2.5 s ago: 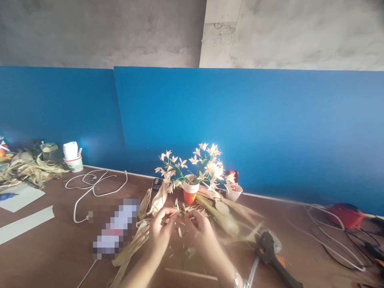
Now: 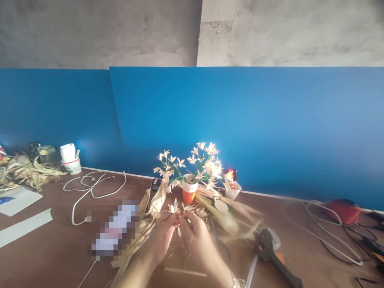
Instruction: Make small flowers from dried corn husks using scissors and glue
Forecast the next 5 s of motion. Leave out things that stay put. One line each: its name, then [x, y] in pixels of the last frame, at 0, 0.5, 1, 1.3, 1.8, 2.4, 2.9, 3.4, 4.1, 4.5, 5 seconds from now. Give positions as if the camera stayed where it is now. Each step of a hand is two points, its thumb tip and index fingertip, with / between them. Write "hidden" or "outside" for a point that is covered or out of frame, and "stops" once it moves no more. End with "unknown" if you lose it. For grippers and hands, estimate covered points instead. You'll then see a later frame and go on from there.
left hand: [178, 214]/[182, 222] [179, 216]/[182, 222] [177, 215]/[179, 220] [176, 215]/[179, 216] [177, 213]/[176, 219] [182, 216]/[185, 217] [182, 215]/[184, 219] [175, 212]/[177, 211] [175, 212]/[177, 215] [178, 213]/[180, 213] [180, 217]/[181, 215]
right hand: [180, 218]/[182, 228] [180, 221]/[181, 228] [176, 214]/[177, 227] [176, 214]/[176, 225] [181, 219]/[181, 227] [182, 220]/[183, 225] [186, 223]/[183, 224] [184, 219]/[181, 224] [184, 220]/[181, 228] stops

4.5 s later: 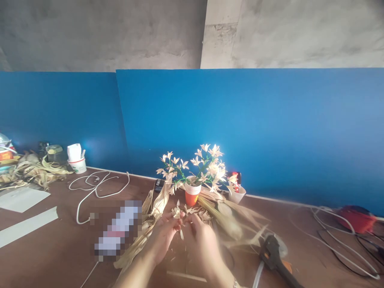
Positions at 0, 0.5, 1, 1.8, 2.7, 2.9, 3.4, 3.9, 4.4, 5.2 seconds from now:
left hand: [181, 216]/[183, 215] [183, 220]/[184, 217] [181, 216]/[184, 216] [183, 219]/[186, 219] [183, 220]/[182, 226] [182, 219]/[185, 223] [181, 225]/[184, 226] [189, 227]/[193, 230] [191, 230]/[196, 234] [190, 228]/[191, 236]
right hand: [187, 223]/[184, 230] [188, 225]/[186, 232] [185, 222]/[184, 230] [181, 221]/[186, 230] [179, 225]/[177, 228] [194, 219]/[191, 215] [185, 230]/[179, 231] [191, 218]/[191, 224] [191, 222]/[189, 222] [193, 226]/[192, 223]

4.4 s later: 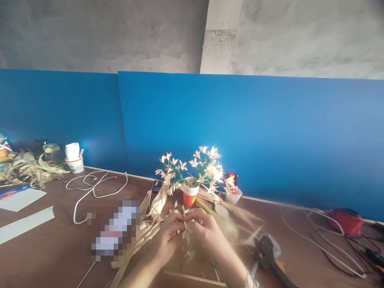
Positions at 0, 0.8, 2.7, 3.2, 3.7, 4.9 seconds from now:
single corn husk flower on stem: hidden hidden [195, 212] [204, 219] [206, 221] [200, 218]
left hand: [188, 230]/[193, 234] [187, 228]/[188, 236] [200, 218]/[197, 221] [209, 227]/[204, 231] [206, 228]/[204, 231] [201, 225]/[198, 229]
right hand: [189, 222]/[186, 222] [191, 226]/[190, 223] [242, 224]/[243, 232] [207, 219]/[208, 230] [205, 227]/[206, 232] [230, 209]/[231, 210]

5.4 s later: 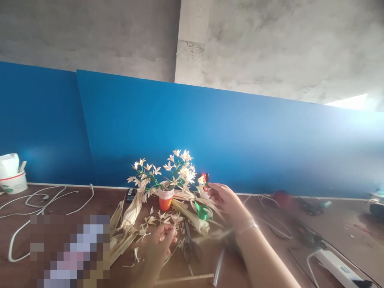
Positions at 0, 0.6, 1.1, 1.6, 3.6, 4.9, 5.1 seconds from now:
green ribbon with roll: [202, 211] [188, 215] stops
right hand: [207, 184]/[205, 190] [185, 229]/[182, 233] [176, 225]/[179, 234] [176, 225]/[183, 233] [175, 230]/[176, 228] [175, 220]/[177, 227] [183, 223]/[180, 226]

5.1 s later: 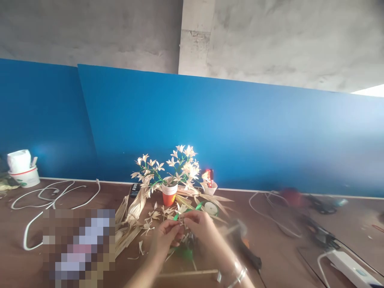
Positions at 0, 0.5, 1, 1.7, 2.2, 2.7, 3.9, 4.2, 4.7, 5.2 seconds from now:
single corn husk flower on stem: [182, 213] [180, 210] [179, 208] [179, 208] [181, 208] [181, 209] [180, 208] [185, 214] [194, 224] [179, 208]
black hot glue gun: [242, 242] [238, 233] [238, 234] [197, 227] [194, 227] [194, 228] [194, 227] [199, 220] stops
left hand: [183, 223]/[180, 225] [184, 225]/[182, 227] [183, 224]/[180, 226] [181, 222]/[179, 226] [182, 224]/[182, 228] [183, 225]/[183, 229] [182, 223]/[181, 227] [188, 231]/[186, 235] [194, 243]/[193, 247] [182, 223]/[181, 228]
right hand: [187, 219]/[183, 221] [230, 235]/[223, 234] [241, 244]/[236, 237] [190, 230]/[195, 239] [189, 229]/[189, 234] [191, 229]/[190, 236] [191, 232]/[191, 238] [206, 233]/[203, 226] [211, 235]/[203, 226] [197, 226]/[198, 223]

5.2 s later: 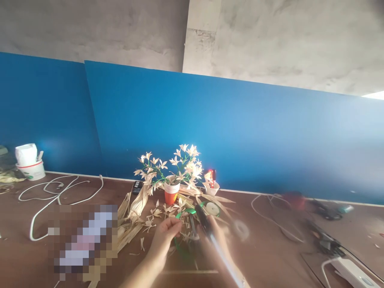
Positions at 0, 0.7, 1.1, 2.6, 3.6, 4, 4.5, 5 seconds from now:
single corn husk flower on stem: [181, 207] [182, 208] [182, 208] [182, 207] [183, 208] [175, 205] [173, 201] [174, 203]
green ribbon with roll: [192, 210] [194, 209] [194, 210] [194, 209] [195, 210] [194, 211] [191, 210] [184, 213]
black hot glue gun: [202, 220] [196, 228] [196, 228] [195, 230] [221, 245] [242, 240] stops
left hand: [184, 223]/[183, 227] [184, 223]/[181, 230] [183, 224]/[182, 231] [182, 222]/[181, 228] [183, 223]/[182, 229] [178, 217]/[178, 221] [176, 215]/[174, 218] [177, 214]/[175, 218]
right hand: [199, 226]/[199, 223] [188, 229]/[189, 236] [188, 229]/[190, 235] [187, 232]/[189, 241] [223, 250]/[221, 247] [251, 250]/[244, 235] [185, 257]/[177, 263] [185, 214]/[184, 220]

